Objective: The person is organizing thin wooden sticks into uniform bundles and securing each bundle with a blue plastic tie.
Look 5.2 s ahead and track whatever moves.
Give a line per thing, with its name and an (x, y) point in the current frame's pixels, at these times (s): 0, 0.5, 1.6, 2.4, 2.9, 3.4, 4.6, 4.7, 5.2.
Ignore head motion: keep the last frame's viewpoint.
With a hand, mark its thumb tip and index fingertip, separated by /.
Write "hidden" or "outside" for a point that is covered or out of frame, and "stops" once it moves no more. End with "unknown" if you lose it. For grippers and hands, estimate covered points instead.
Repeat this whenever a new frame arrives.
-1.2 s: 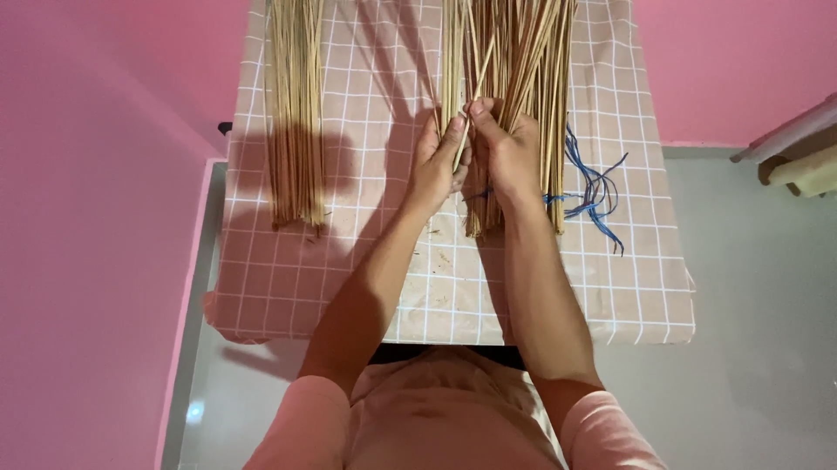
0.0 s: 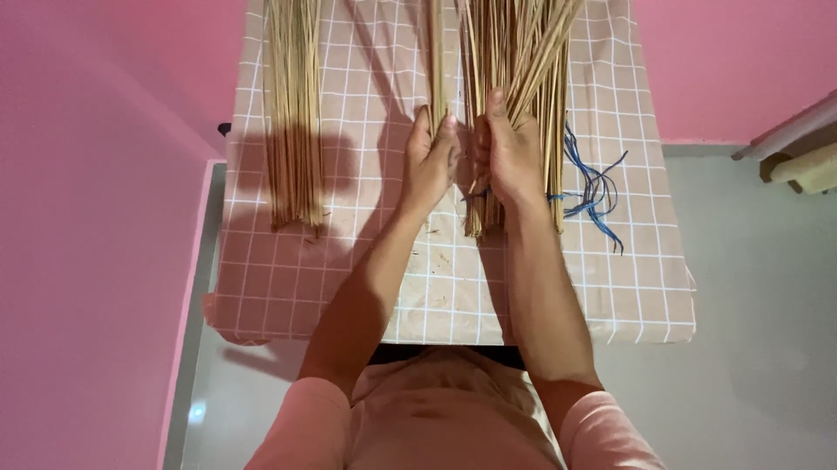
small bunch of pale thin sticks: (437, 63) (457, 65) (452, 64) (453, 68) (441, 65) (446, 66) (462, 65) (459, 64) (471, 64)
left hand: (450, 119)/(457, 114) (460, 119)/(464, 117) (461, 124)/(467, 107) (467, 128)/(462, 99) (459, 122)/(457, 105) (452, 121)/(466, 114) (456, 124)/(462, 111) (454, 123)/(464, 116) (465, 130)/(471, 129)
right hand: (505, 94)/(493, 144) (479, 97)/(475, 108) (509, 89)/(488, 105) (480, 101)/(473, 98) (509, 88)/(485, 103) (499, 93)/(484, 107) (489, 97)/(480, 106) (498, 93)/(485, 112) (488, 99)/(482, 103)

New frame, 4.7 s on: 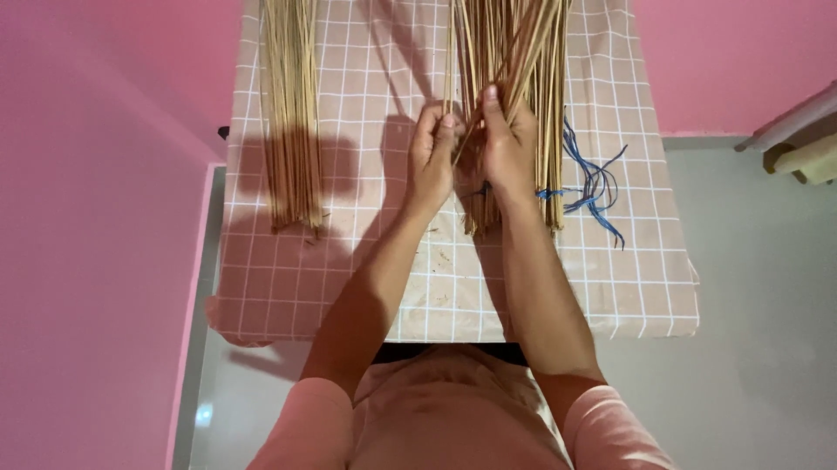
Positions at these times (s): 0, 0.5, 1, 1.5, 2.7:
thick bunch of loose wooden sticks: (527, 55) (534, 56) (547, 58) (434, 52) (419, 60)
left hand: (448, 121)/(458, 114) (459, 128)/(465, 127) (381, 115)/(336, 95) (489, 78)/(457, 9) (459, 65)/(439, 95)
right hand: (490, 91)/(478, 110) (480, 97)/(475, 101) (470, 110)/(460, 136) (421, 146)/(421, 158) (413, 158)/(413, 168)

